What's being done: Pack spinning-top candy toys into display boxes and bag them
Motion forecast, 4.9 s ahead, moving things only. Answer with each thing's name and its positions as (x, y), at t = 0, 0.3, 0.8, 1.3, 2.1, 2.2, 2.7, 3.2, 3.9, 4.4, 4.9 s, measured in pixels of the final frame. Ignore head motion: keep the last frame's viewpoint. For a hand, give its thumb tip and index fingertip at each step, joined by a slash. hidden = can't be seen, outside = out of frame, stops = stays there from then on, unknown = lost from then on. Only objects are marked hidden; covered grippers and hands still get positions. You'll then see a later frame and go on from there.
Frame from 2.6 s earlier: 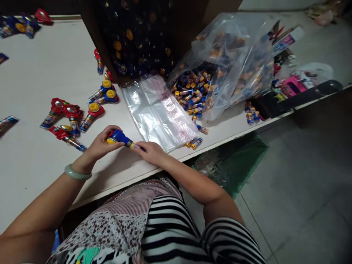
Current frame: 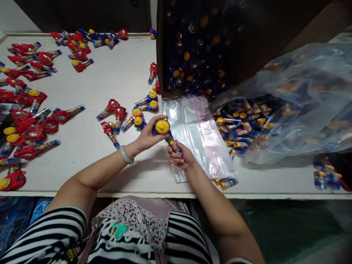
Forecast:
blue and yellow spinning-top head: (162, 128) (158, 131) (150, 122) stops
candy tube with yellow cap: (175, 147) (168, 148) (156, 135) stops
blue and yellow spinning-top head: hidden hidden hidden (179, 82) (165, 119) (165, 119) (163, 121) (162, 122) (163, 127) (159, 130) (160, 132)
candy tube with yellow cap: hidden hidden hidden (238, 123) (184, 136) (183, 135) (186, 135) (176, 139) (173, 143) (170, 143) (171, 152)
left hand: (168, 135)/(165, 120) (164, 137)/(160, 123) (152, 109)/(149, 100) (177, 93)/(180, 90) (162, 112)/(162, 107) (163, 113)/(162, 107) (160, 115)/(158, 111) (160, 117)/(157, 113) (162, 123)/(159, 118) (157, 124)/(156, 121) (158, 127)/(157, 122)
right hand: (171, 138)/(168, 152) (162, 146)/(166, 153) (226, 125)/(223, 121) (233, 124)/(234, 121) (182, 138)/(180, 129) (180, 137)/(179, 129) (180, 137)/(190, 133) (172, 140)/(174, 133) (168, 143)/(169, 144) (170, 139)/(169, 144) (168, 142)/(165, 150)

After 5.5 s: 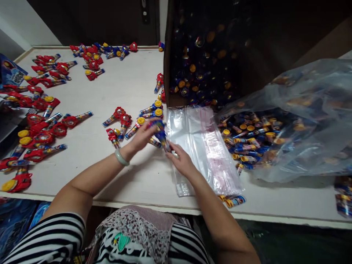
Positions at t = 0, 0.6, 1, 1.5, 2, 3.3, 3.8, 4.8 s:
blue and yellow spinning-top head: hidden hidden (193, 88) (176, 133) (168, 142) hidden hidden hidden
candy tube with yellow cap: hidden (228, 133) (244, 129) (193, 142) (183, 152) hidden hidden hidden
blue and yellow spinning-top head: hidden hidden hidden hidden hidden (186, 109) (168, 130) (149, 112)
candy tube with yellow cap: hidden hidden hidden hidden hidden (217, 136) (186, 144) (163, 121)
left hand: (155, 121)/(154, 118) (190, 99)/(189, 98) (196, 99)/(193, 87) (177, 141)/(185, 132) (171, 152)/(178, 144) (184, 104)/(187, 97) (174, 131)/(173, 121) (158, 113)/(156, 107)
right hand: (167, 151)/(168, 148) (222, 136)/(223, 130) (232, 130)/(237, 123) (191, 146)/(191, 137) (179, 154)/(182, 156) (217, 133)/(216, 128) (181, 148)/(181, 140) (234, 127)/(239, 119)

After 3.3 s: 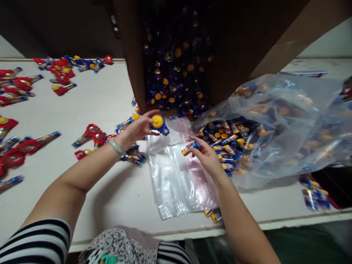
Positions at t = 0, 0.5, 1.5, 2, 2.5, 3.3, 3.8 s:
blue and yellow spinning-top head: (158, 123) (137, 149) (121, 128) hidden hidden hidden hidden
candy tube with yellow cap: (190, 148) (159, 161) (138, 136) hidden hidden hidden hidden
blue and yellow spinning-top head: hidden hidden hidden (161, 102) (160, 132) (140, 153) (116, 132)
candy tube with yellow cap: hidden hidden hidden (232, 138) (184, 142) (160, 165) (134, 140)
left hand: (155, 119)/(159, 110) (142, 151)/(143, 139) (130, 129)/(129, 122) (164, 110)/(166, 103) (161, 136)/(163, 123) (141, 162)/(149, 151) (119, 136)/(122, 127)
right hand: (189, 146)/(190, 139) (154, 167)/(155, 157) (206, 137)/(211, 128) (227, 138)/(229, 133) (186, 147)/(183, 137) (156, 171)/(159, 170) (177, 156)/(176, 145)

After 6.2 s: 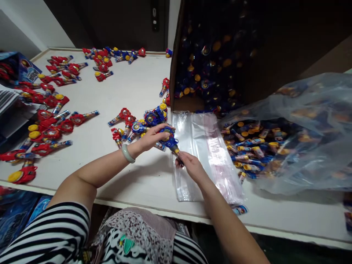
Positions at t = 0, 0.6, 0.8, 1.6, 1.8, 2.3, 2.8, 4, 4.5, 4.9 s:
blue and yellow spinning-top head: (168, 137) (145, 124) hidden hidden hidden hidden hidden hidden hidden hidden
candy tube with yellow cap: (179, 156) (160, 126) hidden hidden hidden hidden hidden hidden hidden hidden
blue and yellow spinning-top head: hidden hidden hidden (210, 107) (195, 125) (181, 142) (178, 146) (159, 110) hidden hidden
candy tube with yellow cap: hidden hidden hidden hidden (246, 146) (200, 159) (190, 162) (175, 124) hidden hidden
left hand: (171, 136)/(174, 132) (156, 114)/(158, 106) (193, 109)/(195, 104) (213, 110)/(210, 102) (203, 127)/(198, 119) (183, 150)/(185, 140) (181, 154)/(182, 144) (165, 115)/(163, 107) (177, 109)/(176, 105) (215, 113)/(218, 103)
right hand: (178, 155)/(176, 161) (219, 144)/(216, 139) (249, 143)/(246, 138) (241, 139)/(242, 136) (237, 146)/(242, 137) (194, 160)/(195, 153) (189, 158)/(185, 164) (177, 133)/(179, 125) (250, 149)/(246, 146) (251, 135)/(259, 131)

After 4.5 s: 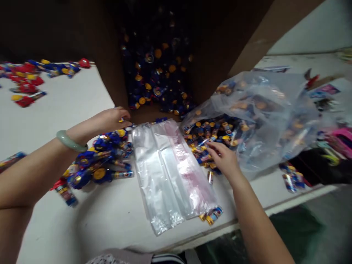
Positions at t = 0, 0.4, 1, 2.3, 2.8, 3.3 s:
blue and yellow spinning-top head: hidden hidden (153, 139) (111, 129) hidden hidden
candy tube with yellow cap: hidden hidden (177, 151) (132, 145) hidden hidden
left hand: (131, 124)/(130, 119) (173, 117)/(174, 106) (153, 140)/(156, 131) (121, 134)/(119, 126) (161, 118)/(161, 114) (173, 113)/(175, 104)
right hand: (207, 148)/(203, 145) (206, 131)/(211, 127) (169, 153)/(170, 141) (136, 156)/(137, 148) (210, 135)/(207, 131) (202, 134)/(205, 129)

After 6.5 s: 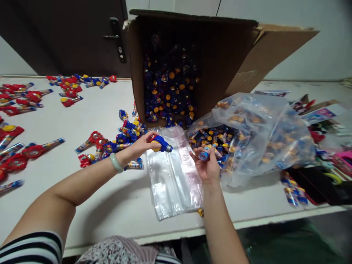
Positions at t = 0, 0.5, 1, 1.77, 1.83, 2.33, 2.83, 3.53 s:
blue spinning-top head with red trim: (161, 144) (147, 149) (143, 158) (123, 159) (122, 159) (131, 118) hidden hidden
candy tube with yellow cap: (205, 153) (165, 161) (159, 169) (138, 175) (140, 170) (140, 127) hidden hidden
left hand: (162, 144)/(160, 137) (147, 146)/(148, 143) (147, 156)/(145, 153) (129, 160)/(129, 153) (127, 156)/(127, 151) (134, 125)/(132, 120) unknown
right hand: (212, 144)/(204, 148) (163, 163)/(161, 156) (155, 170)/(154, 166) (135, 171)/(141, 178) (133, 171)/(140, 175) (162, 140)/(163, 133) (203, 141)/(198, 138) (176, 149)/(176, 143)

